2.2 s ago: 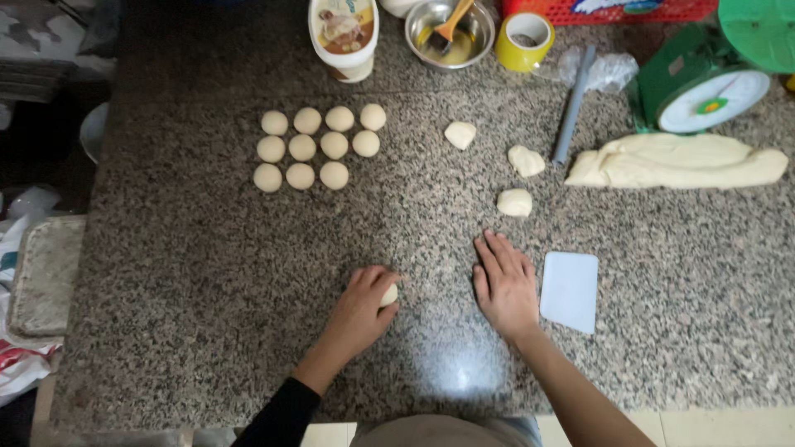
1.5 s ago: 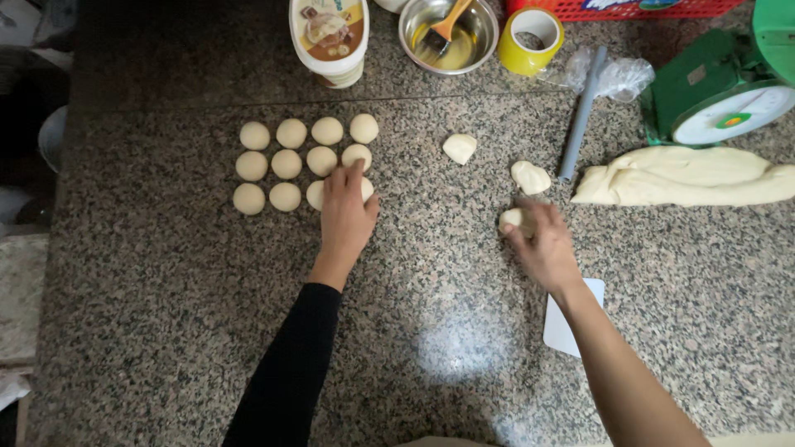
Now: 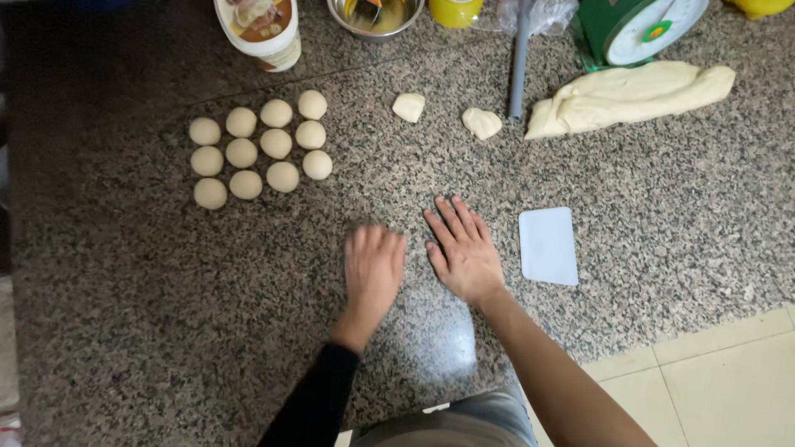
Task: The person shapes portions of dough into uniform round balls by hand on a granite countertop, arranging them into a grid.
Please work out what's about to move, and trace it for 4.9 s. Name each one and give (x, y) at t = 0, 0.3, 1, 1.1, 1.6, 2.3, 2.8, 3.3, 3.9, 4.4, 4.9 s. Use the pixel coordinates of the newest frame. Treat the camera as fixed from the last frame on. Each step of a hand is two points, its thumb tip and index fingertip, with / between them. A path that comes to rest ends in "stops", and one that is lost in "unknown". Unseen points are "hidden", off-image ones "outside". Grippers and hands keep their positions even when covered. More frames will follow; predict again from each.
pale dough portion: hidden (353, 249) (357, 271) (358, 274) (338, 257) hidden hidden (338, 302) (276, 277) (219, 253) (218, 234)
left hand: (403, 239)/(393, 238) (374, 241)/(366, 239) (397, 266)/(391, 265) (379, 271)/(371, 273) (359, 246)/(351, 248) (385, 264)/(379, 270) (385, 282)/(372, 284) (362, 291)/(352, 285) (357, 280)/(347, 272) (245, 256)/(207, 225) (248, 235)/(197, 208)
right hand: (431, 247)/(429, 212) (430, 247)/(430, 212) (431, 247)/(431, 211) (430, 247)/(430, 211) (430, 247)/(431, 211) (430, 246)/(432, 212) (430, 247)/(432, 212) (430, 248)/(431, 215) (409, 245)/(420, 213) (396, 230)/(407, 209) (426, 127)/(447, 99)

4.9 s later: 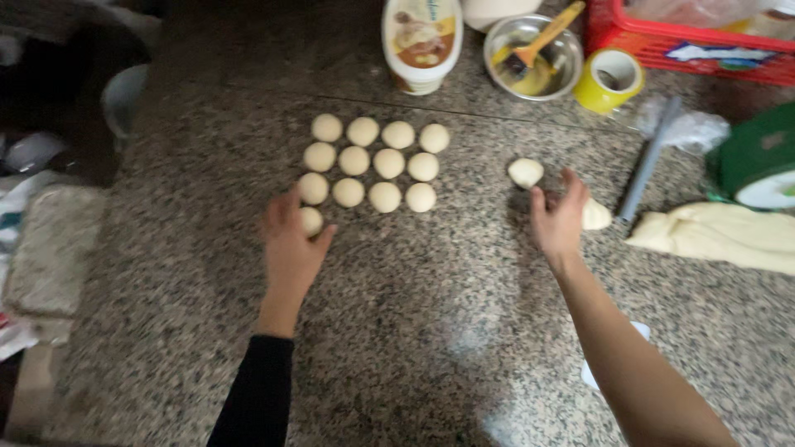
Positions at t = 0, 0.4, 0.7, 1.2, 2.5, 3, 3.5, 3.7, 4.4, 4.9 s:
pale dough portion: (525, 173) (506, 166) (439, 244) hidden hidden hidden hidden (392, 302) hidden hidden
left hand: (330, 230)/(297, 191) (343, 233)/(317, 199) (366, 277)/(343, 240) (473, 307)/(462, 301) (439, 261)/(421, 276) (445, 273)/(429, 280) (449, 303)/(436, 306) (415, 305)/(402, 302) (450, 319)/(432, 318) (433, 336)/(419, 335)
right hand: (535, 190)/(563, 170) (502, 166)/(512, 157) (443, 253)/(435, 232) (489, 302)/(498, 271) (494, 305)/(500, 272) stops

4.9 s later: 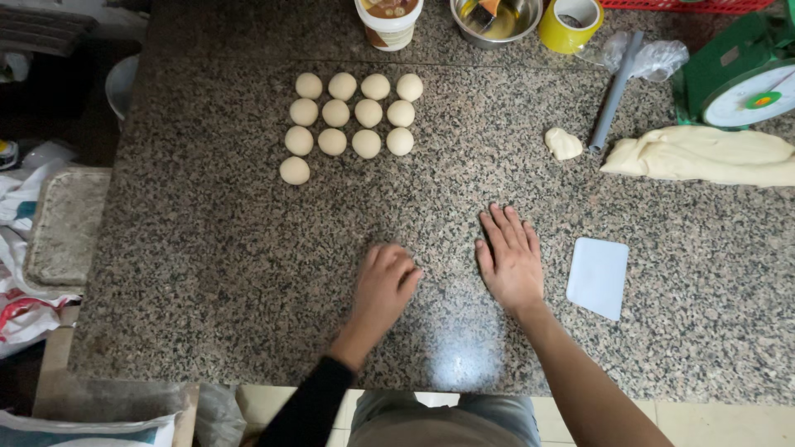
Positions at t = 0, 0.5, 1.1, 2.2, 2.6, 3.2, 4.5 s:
pale dough portion: hidden (378, 282) (359, 244) (322, 160) stops
pale dough portion: (563, 143) (563, 143) (563, 143) (555, 142) (485, 144) (411, 240) hidden
left hand: (422, 272)/(409, 273) (402, 285)/(391, 274) (375, 259)/(368, 218) (357, 168)/(340, 136) (358, 195)/(342, 168) (404, 220)/(399, 205) (409, 207)/(401, 208)
right hand: (479, 241)/(485, 211) (478, 242)/(484, 213) (476, 240)/(483, 210) (562, 135)/(570, 123) (493, 145)/(483, 134) (433, 215)/(434, 196) (468, 227)/(473, 197)

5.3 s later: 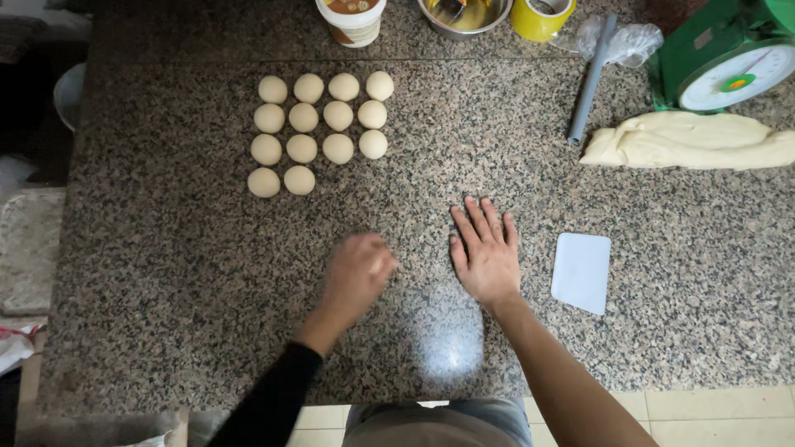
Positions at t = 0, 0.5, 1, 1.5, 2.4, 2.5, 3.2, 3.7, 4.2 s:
pale dough portion: hidden (362, 255) (361, 241) (365, 242) (374, 256) (372, 258) (360, 273) (356, 290) (351, 309)
left hand: (393, 260)/(385, 260) (382, 241)/(374, 245) (388, 235)/(374, 236) (393, 239)/(377, 244) (399, 250)/(388, 248) (409, 279)/(397, 275) (388, 270)/(375, 267) (398, 291)/(384, 281) (369, 318)/(359, 284)

